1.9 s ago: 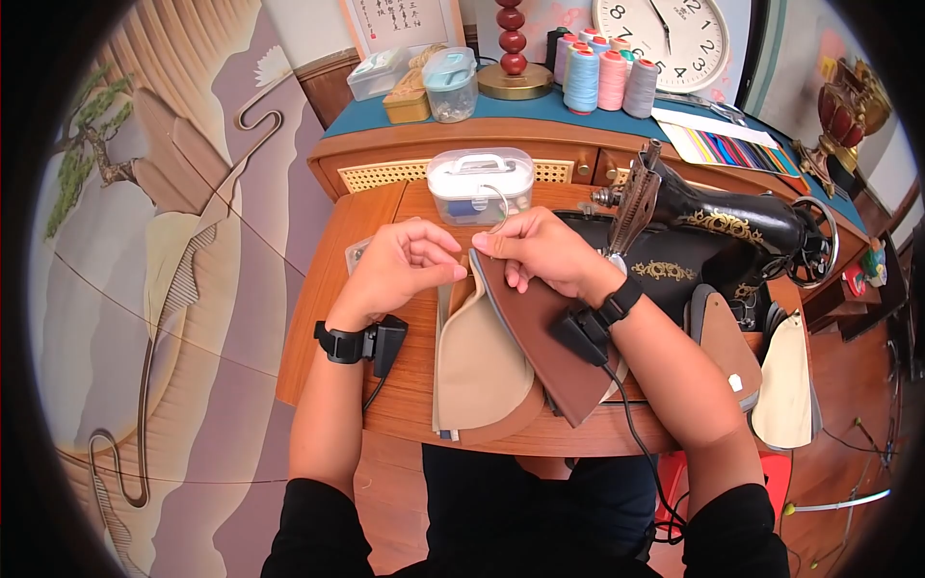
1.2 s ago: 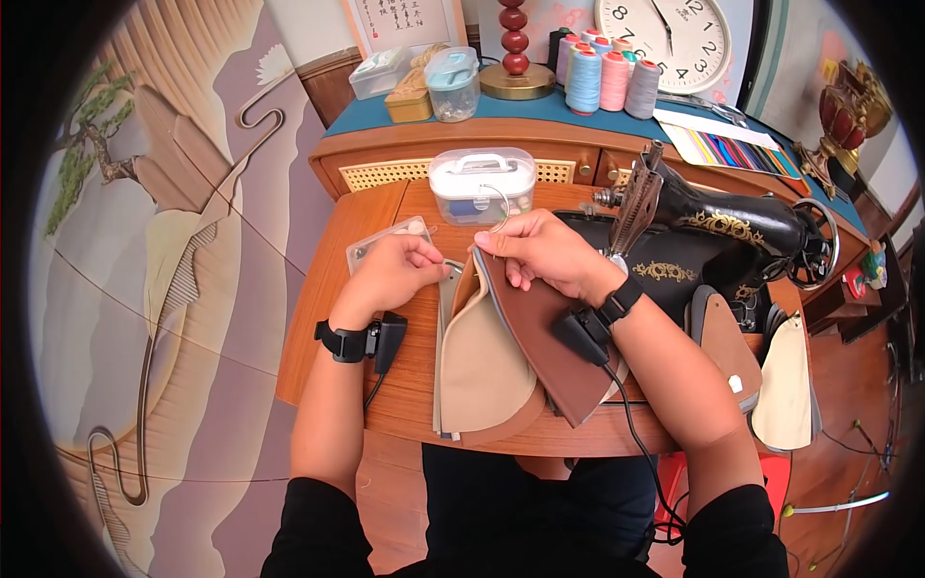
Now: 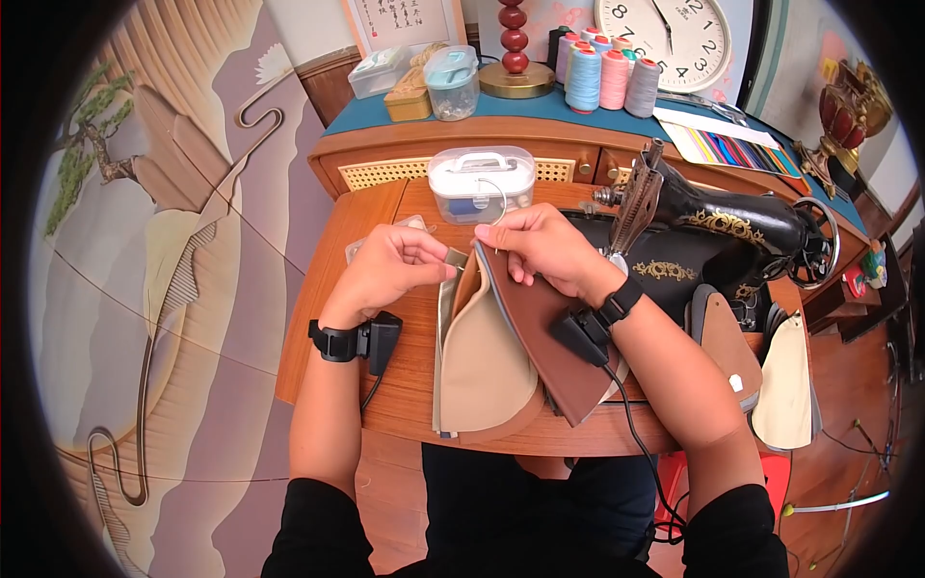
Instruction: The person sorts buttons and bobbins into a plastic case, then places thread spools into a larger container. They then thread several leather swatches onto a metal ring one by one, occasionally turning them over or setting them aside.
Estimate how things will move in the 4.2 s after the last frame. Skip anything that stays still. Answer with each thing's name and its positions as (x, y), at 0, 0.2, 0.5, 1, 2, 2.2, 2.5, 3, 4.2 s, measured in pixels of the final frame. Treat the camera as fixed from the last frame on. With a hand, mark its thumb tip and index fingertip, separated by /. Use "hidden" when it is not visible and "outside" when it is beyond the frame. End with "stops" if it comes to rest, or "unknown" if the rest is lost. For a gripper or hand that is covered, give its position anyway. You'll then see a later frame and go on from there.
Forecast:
bunch of leather swatches on a metal ring: (520, 334) (520, 335) (521, 334) (519, 334) (519, 336) (520, 338) (521, 338) (519, 339) (582, 371)
navy blue leather swatch: hidden hidden hidden hidden (441, 412) (441, 412) (441, 412) (441, 412) (468, 355)
left hand: (451, 272)/(448, 261) (454, 272)/(453, 262) (451, 266)/(456, 260) (456, 268)/(460, 253) (449, 265)/(444, 253) (451, 260)/(446, 250) (454, 261)/(455, 245) (449, 250)/(445, 225) (445, 273)/(441, 262)
right hand: (481, 231)/(483, 250) (481, 231)/(482, 249) (482, 229)/(481, 246) (482, 229)/(479, 247) (490, 240)/(493, 236) (494, 242)/(499, 243) (493, 245)/(502, 243) (483, 261)/(491, 252) (532, 254)/(508, 248)

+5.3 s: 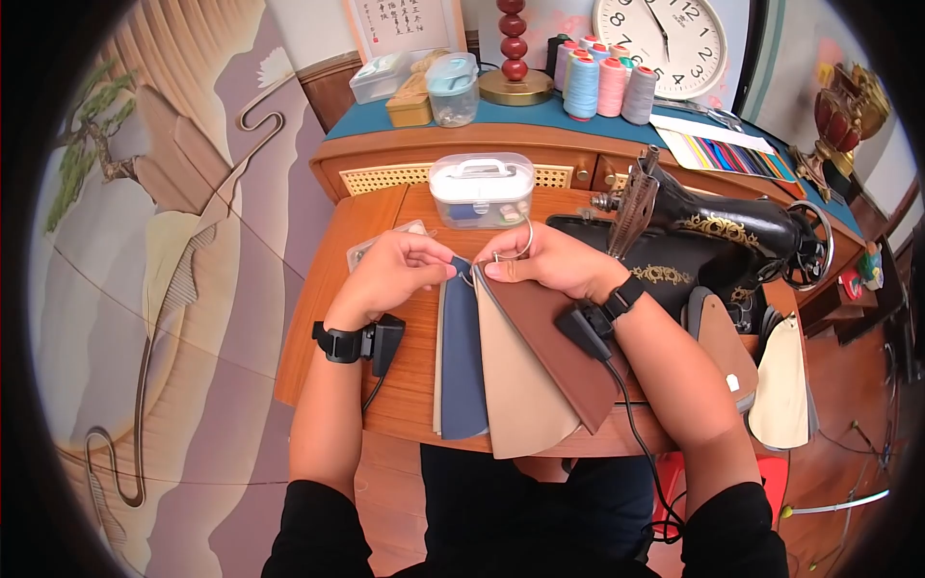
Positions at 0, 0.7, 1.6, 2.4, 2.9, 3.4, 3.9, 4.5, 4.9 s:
bunch of leather swatches on a metal ring: (535, 351) (533, 348) (528, 345) (526, 345) (523, 341) (520, 341) stops
cream leather swatch: (438, 368) (438, 368) (438, 368) (438, 368) (438, 368) (438, 368) (438, 348) (439, 341) (440, 341)
right hand: (487, 271)/(474, 272) (487, 262)/(479, 267) (487, 254)/(480, 260) (489, 252)/(484, 257) (488, 249)/(479, 252) stops

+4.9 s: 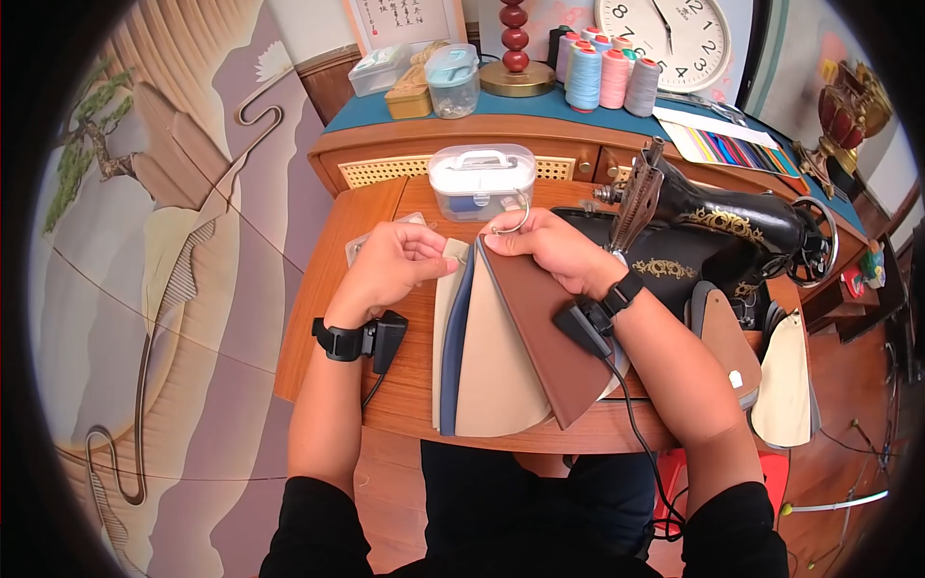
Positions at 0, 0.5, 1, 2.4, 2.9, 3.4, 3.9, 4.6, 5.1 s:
taupe grey leather swatch: hidden hidden hidden hidden hidden hidden (446, 278) (449, 273) (425, 315)
left hand: (454, 266)/(444, 256) (457, 273)/(458, 259) (447, 254)/(451, 252) (453, 267)/(453, 251) (453, 271)/(458, 256) (447, 267)/(450, 260) (442, 288)/(442, 271) (445, 291)/(447, 288) (449, 254)/(449, 244)
right hand: (488, 239)/(478, 242) (488, 239)/(479, 242) (487, 239)/(474, 240) (491, 234)/(484, 238) (490, 235)/(481, 239) (492, 236)/(481, 238) (499, 241)/(483, 244) (501, 242)/(484, 242) (507, 224)/(492, 226)

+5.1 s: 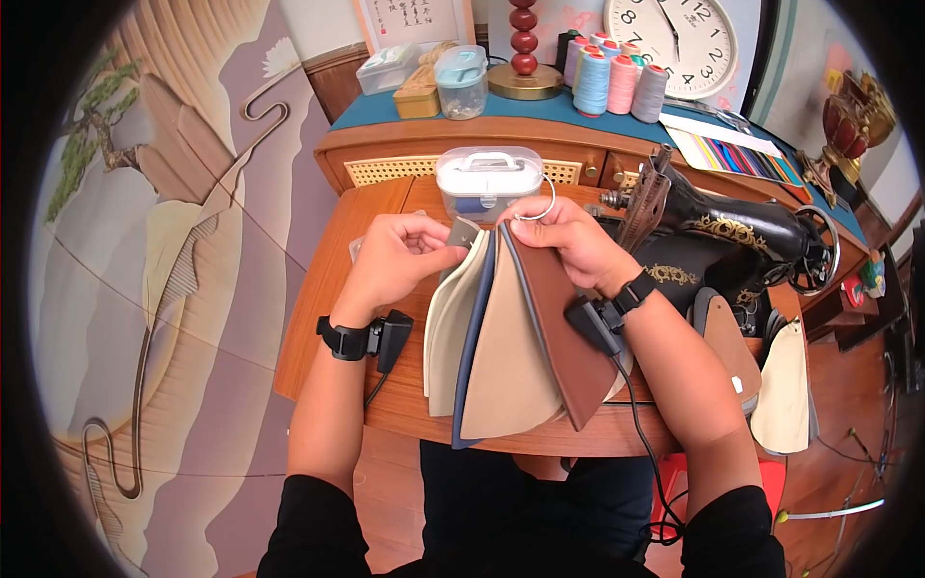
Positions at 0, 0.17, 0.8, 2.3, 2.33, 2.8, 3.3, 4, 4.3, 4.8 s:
bunch of leather swatches on a metal ring: (520, 332) (517, 330) (516, 329) (326, 365) (310, 376) (416, 400) (413, 386) stops
navy blue leather swatch: (470, 342) (467, 340) (467, 339) hidden hidden (404, 423) stops
cream leather swatch: (452, 335) (450, 336) (449, 335) hidden hidden (384, 417) (391, 404) stops
ivory leather swatch: (437, 322) (437, 323) (436, 324) hidden hidden (377, 406) (382, 393) stops
taupe grey leather swatch: (431, 315) (432, 316) (431, 324) hidden hidden (399, 369) (400, 349) (412, 352) stops
beige leather swatch: hidden hidden hidden (601, 291) (601, 291) (601, 291) (601, 291) (601, 291) (601, 291) (579, 325)
left hand: (456, 255)/(456, 244) (457, 257)/(457, 244) (463, 265)/(466, 258) (236, 253)/(247, 257) (219, 254)/(230, 259) (453, 300)/(449, 307) (471, 289)/(464, 300) (506, 295)/(514, 295) (503, 290)/(506, 296) (500, 288)/(502, 295)
right hand: (515, 226)/(500, 228) (513, 224)/(500, 226) (516, 221)/(500, 221) (354, 275)/(344, 278) (338, 278)/(330, 283) (489, 281)/(495, 296) (512, 286)/(517, 287) (508, 286)/(511, 285) (530, 268)/(538, 253) (546, 255)/(563, 228)

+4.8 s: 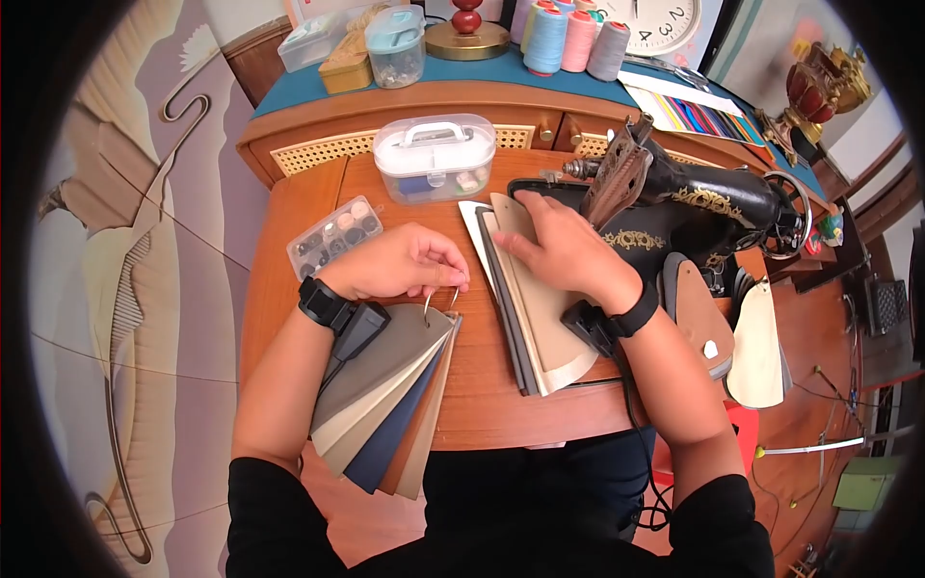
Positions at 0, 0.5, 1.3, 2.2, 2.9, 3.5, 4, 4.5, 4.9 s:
beige leather swatch: (551, 306) (547, 308) (510, 344) (512, 359) (514, 356) (517, 359) (524, 357) stops
shiny champagne leather swatch: hidden (530, 335) (530, 335) (530, 335) (530, 335) (530, 335) (527, 271) stops
left hand: (461, 278)/(464, 284) (454, 278)/(459, 282) (453, 278)/(457, 281) (452, 282)/(454, 289) (456, 286)/(449, 295) (452, 286)/(450, 292) (440, 284)/(461, 264) (446, 292)/(458, 268) (449, 292)/(467, 277)
right hand: (507, 235)/(522, 202) (524, 235)/(525, 208) (476, 253)/(469, 270) (467, 268)/(464, 276) (467, 272)/(475, 277) (479, 289)/(470, 273) (510, 247)/(518, 221) (509, 247)/(521, 219) (518, 243)/(529, 223)

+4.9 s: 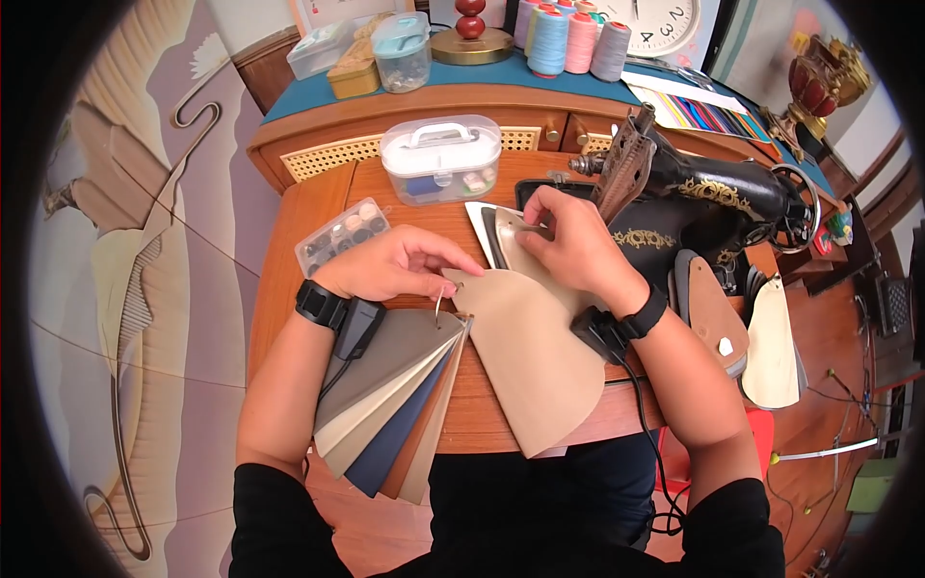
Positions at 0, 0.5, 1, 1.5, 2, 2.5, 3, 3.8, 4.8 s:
beige leather swatch: (533, 358) (534, 357) (531, 356) (526, 362) (521, 399) stops
shiny champagne leather swatch: (538, 272) (540, 270) (545, 263) (651, 185) (523, 345) (532, 348) (535, 348) (541, 342) (539, 339)
dark grey leather swatch: (493, 240) (493, 240) (493, 240) (493, 240) (493, 240) (493, 240) (493, 240) (517, 251) (523, 252)
right hand: (525, 240)/(536, 220) (526, 234)/(529, 221) (535, 225)/(539, 205) (692, 117)/(698, 97) (471, 277)/(465, 277) (472, 275)/(470, 266) (482, 276)/(476, 267) (513, 246)/(523, 216) (522, 222)/(527, 206)

